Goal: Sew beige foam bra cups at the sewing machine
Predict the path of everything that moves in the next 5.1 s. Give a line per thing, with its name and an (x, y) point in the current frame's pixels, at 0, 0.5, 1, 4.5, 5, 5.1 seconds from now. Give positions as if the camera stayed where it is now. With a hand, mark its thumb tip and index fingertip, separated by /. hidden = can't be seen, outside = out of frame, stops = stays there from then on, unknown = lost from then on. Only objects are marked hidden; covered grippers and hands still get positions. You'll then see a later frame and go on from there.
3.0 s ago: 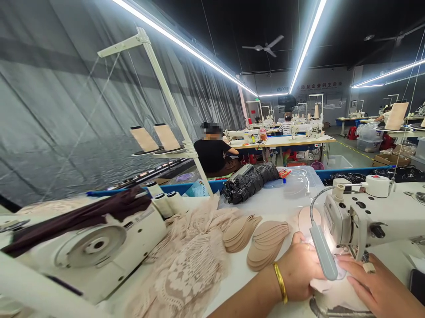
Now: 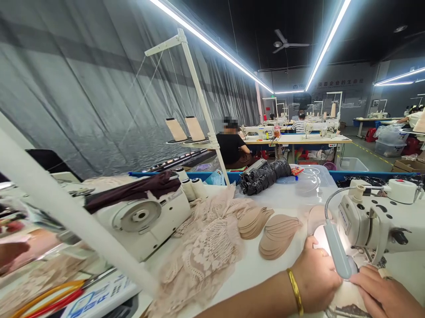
beige lace bra cup piece: (345, 292) (338, 284) (331, 278) outside (223, 275) (229, 278)
left hand: (335, 286)/(331, 287) (310, 237)/(317, 230) (326, 280)/(319, 274) outside/(318, 293) (228, 240)/(239, 223) (249, 245)/(257, 233)

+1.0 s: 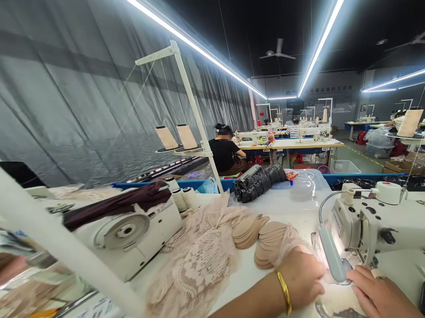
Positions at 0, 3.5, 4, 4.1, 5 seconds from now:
beige lace bra cup piece: (329, 283) outside (221, 285) (226, 288) (214, 286)
left hand: (324, 285)/(317, 279) outside/(316, 300) (222, 251)/(234, 232) (245, 255)/(252, 241) outside/(298, 305)
right hand: (355, 285)/(348, 289) outside outside/(379, 305) outside/(373, 300) (331, 304)/(329, 310)

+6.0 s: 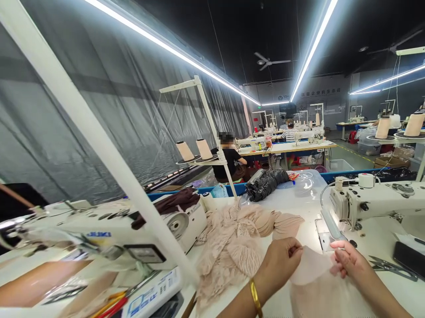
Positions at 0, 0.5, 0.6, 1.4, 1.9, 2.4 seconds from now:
beige lace bra cup piece: (322, 299) (327, 305) (328, 305) (323, 273) (331, 264) (332, 264)
beige foam cup pad: (312, 267) (314, 284) (316, 285) hidden hidden hidden
left hand: (299, 254)/(303, 259) (334, 295)/(326, 270) (328, 281)/(318, 265) (323, 273)/(319, 272) (328, 264)/(325, 267) (334, 269)/(330, 266)
right hand: (335, 247)/(330, 249) (334, 267)/(324, 260) (337, 259)/(327, 249) (337, 259)/(330, 266) (349, 261)/(345, 271) (348, 263)/(347, 272)

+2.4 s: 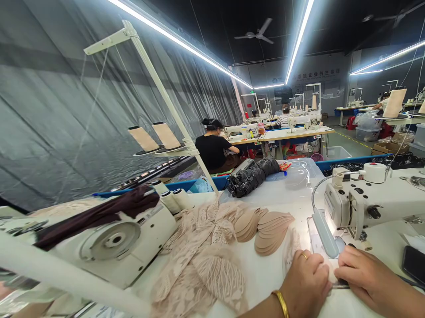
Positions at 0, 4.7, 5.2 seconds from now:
beige lace bra cup piece: (327, 272) (327, 313) (330, 310)
left hand: (330, 283)/(325, 280) (308, 290)/(332, 301) (317, 292)/(333, 288)

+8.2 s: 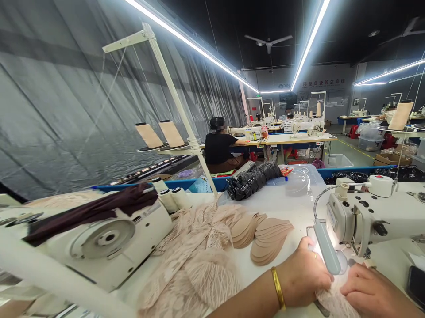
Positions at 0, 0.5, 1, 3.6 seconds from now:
beige lace bra cup piece: (337, 296) (342, 289) (344, 278) (342, 276)

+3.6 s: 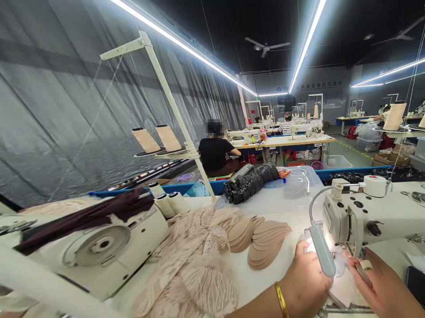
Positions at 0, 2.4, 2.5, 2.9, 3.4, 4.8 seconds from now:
beige lace bra cup piece: (341, 278) outside outside outside outside outside
left hand: (325, 281)/(325, 284) outside outside outside outside outside

